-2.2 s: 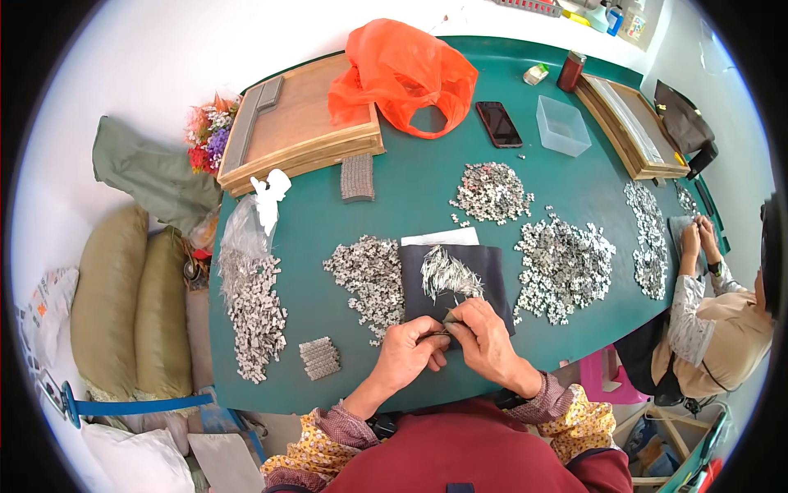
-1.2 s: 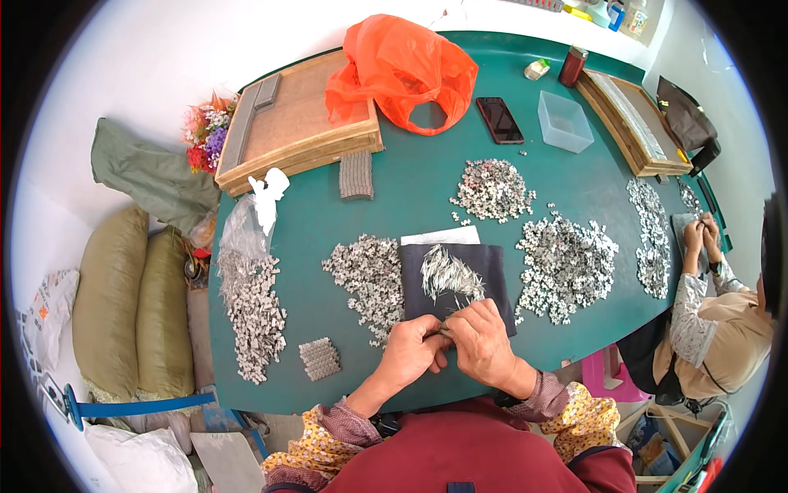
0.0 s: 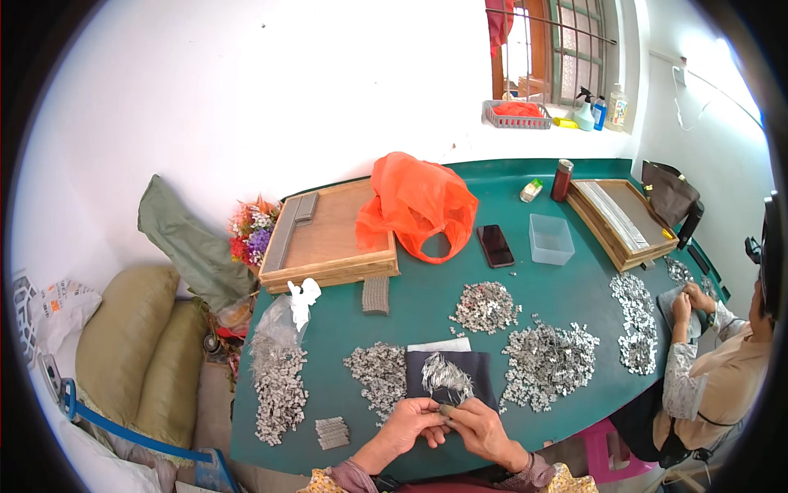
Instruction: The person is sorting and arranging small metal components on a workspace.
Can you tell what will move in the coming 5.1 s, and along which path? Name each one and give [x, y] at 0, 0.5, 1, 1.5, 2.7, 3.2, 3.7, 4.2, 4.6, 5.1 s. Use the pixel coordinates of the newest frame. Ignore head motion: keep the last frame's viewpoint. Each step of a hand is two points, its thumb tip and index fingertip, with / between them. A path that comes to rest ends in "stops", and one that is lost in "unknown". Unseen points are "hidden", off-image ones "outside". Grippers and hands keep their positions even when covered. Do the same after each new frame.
metal link band segment: [437, 413] [436, 405] [438, 411] [440, 407] [451, 414] [451, 415] [474, 413] stops
left hand: [445, 414]/[447, 415] [439, 412]/[446, 402] [447, 414]/[450, 413] [444, 412]/[451, 408] [456, 425]/[462, 410] [458, 422]/[463, 417] [483, 416]/[487, 416] stops
right hand: [452, 421]/[447, 409] [451, 413]/[448, 389] [456, 419]/[449, 400] [488, 419]/[488, 406] [521, 430]/[523, 424] [511, 425]/[517, 420] [506, 420]/[513, 419] [502, 416]/[506, 416] [499, 412]/[500, 415] [494, 415]/[492, 416]

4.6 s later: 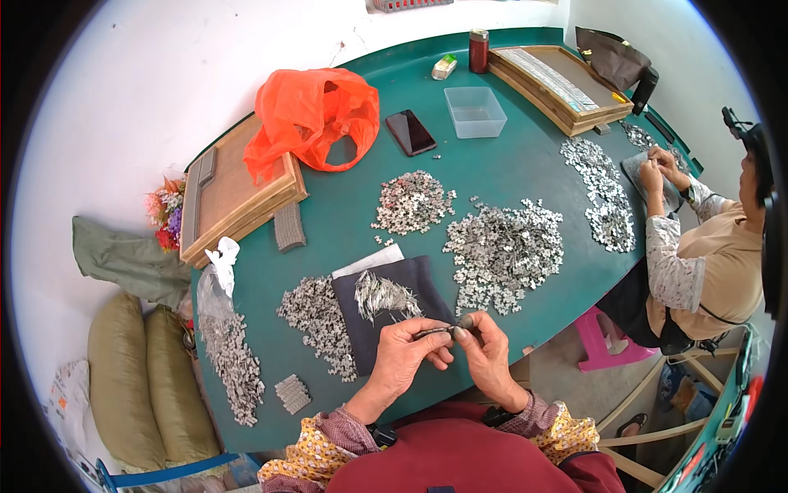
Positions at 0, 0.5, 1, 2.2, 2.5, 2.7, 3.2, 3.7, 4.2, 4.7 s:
metal link band segment: [432, 332] [430, 332] [434, 336] [445, 335] [458, 325] [474, 322] [475, 321] [467, 317] [458, 318] [467, 316]
left hand: [444, 334]/[449, 329] [441, 334]/[446, 331] [445, 342]/[450, 333] [457, 338]/[461, 335] [470, 330]/[473, 327] [487, 326]/[490, 320] [489, 325]/[492, 318] [480, 317]/[484, 312] [469, 320]/[472, 316] [480, 318]/[483, 316]
right hand: [458, 328]/[460, 332] [453, 333]/[452, 334] [457, 335]/[454, 334] [516, 315]/[520, 309] [511, 320]/[517, 320] [501, 317]/[504, 321] [497, 318]/[496, 319] [507, 317]/[505, 312] [506, 320]/[509, 315] [506, 312]/[505, 316]

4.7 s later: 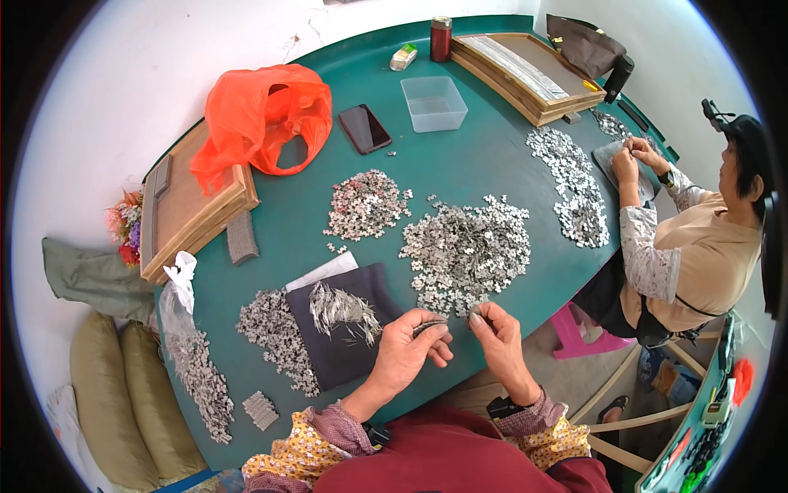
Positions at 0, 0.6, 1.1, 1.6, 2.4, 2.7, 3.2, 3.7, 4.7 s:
metal link band segment: [428, 325] [432, 329] [422, 331] [388, 326] [385, 341] [379, 343] [372, 343] [288, 353] [325, 360]
left hand: [442, 327]/[445, 324] [443, 329]/[446, 325] [436, 335]/[438, 330] [400, 326]/[404, 320] [396, 343]/[403, 338] [392, 345]/[399, 340] [382, 346]/[387, 339] [300, 349]/[302, 345] [335, 358]/[340, 353]
right hand: [470, 319]/[470, 322] [456, 327]/[457, 328] [447, 329]/[451, 330] [436, 326]/[437, 321] [415, 340]/[420, 339] [407, 340]/[410, 340] [398, 341]/[398, 340] [376, 342]/[372, 338] [363, 339]/[363, 340]

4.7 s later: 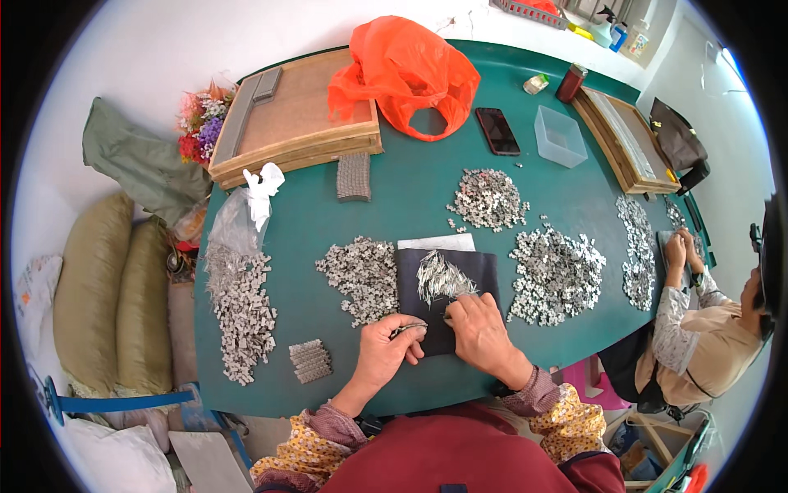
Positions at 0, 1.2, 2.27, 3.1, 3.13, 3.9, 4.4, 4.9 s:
metal link band segment: [408, 328] [427, 328] [409, 343] stops
left hand: [420, 329]/[424, 326] [440, 329]/[445, 329] [423, 346]/[426, 346] stops
right hand: [452, 319]/[453, 319] [449, 320]/[446, 319] [454, 324]/[451, 318] [456, 313]/[455, 309] [457, 312]/[457, 309] [459, 306]/[457, 305] [453, 313]/[455, 310] [462, 307]/[463, 301]

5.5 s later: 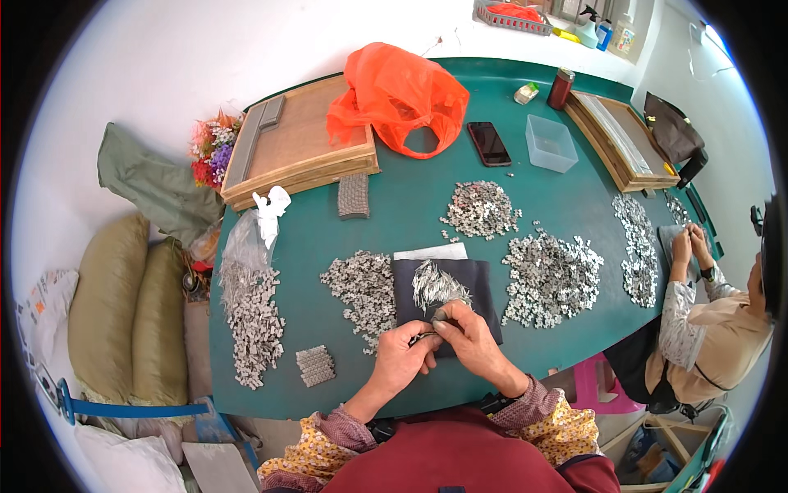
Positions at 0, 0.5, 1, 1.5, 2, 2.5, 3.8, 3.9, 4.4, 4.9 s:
metal link band segment: [424, 335] [426, 337] [424, 338] [413, 347] [398, 348] [416, 344] [427, 351] [427, 351] [420, 347] [420, 335]
left hand: [438, 336]/[441, 338] [439, 336]/[442, 338] [440, 339]/[443, 342] [425, 347]/[430, 348] [409, 348]/[413, 350] [428, 347]/[431, 348] [437, 354]/[440, 352] [437, 352]/[440, 352] [433, 348]/[438, 349] [436, 341]/[439, 313]
right hand: [437, 324]/[438, 323] [442, 324]/[442, 324] [441, 334]/[441, 327] [453, 333]/[449, 320] [437, 334]/[438, 332] [442, 339]/[432, 329] [450, 346]/[432, 329] [448, 346]/[430, 329] [442, 352]/[421, 331] [450, 352]/[430, 330]

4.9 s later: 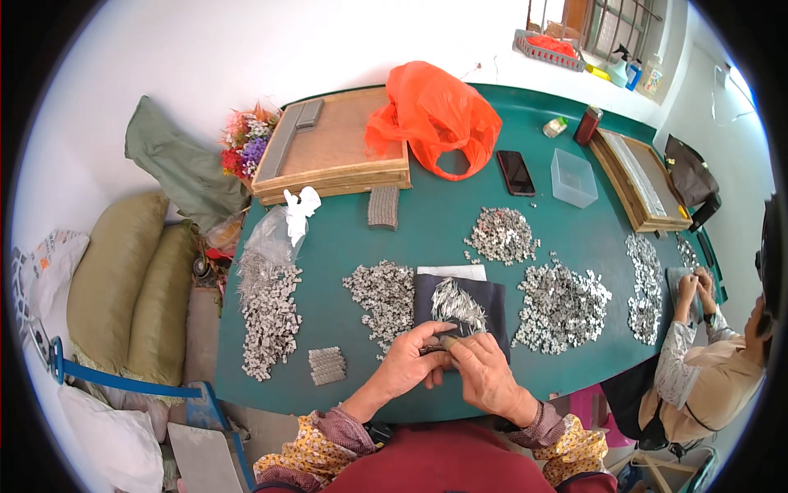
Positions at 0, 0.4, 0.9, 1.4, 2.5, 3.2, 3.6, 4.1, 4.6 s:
metal link band segment: [435, 348] [439, 340] [443, 347] [354, 392] [313, 395] hidden hidden hidden hidden
left hand: [449, 354]/[454, 328] [451, 345]/[457, 317] [446, 351]/[454, 335] [351, 395]/[348, 392] [327, 387]/[316, 386] [373, 281]/[361, 263] [390, 306]/[379, 284] [379, 368]/[369, 343] [371, 371]/[359, 347]
right hand: [461, 366]/[446, 343] [457, 359]/[459, 333] [461, 355]/[463, 339] [371, 392]/[367, 385] [393, 401]/[389, 391] [510, 398]/[513, 393] [500, 387]/[502, 383] [492, 377]/[495, 372] [490, 371]/[493, 367]

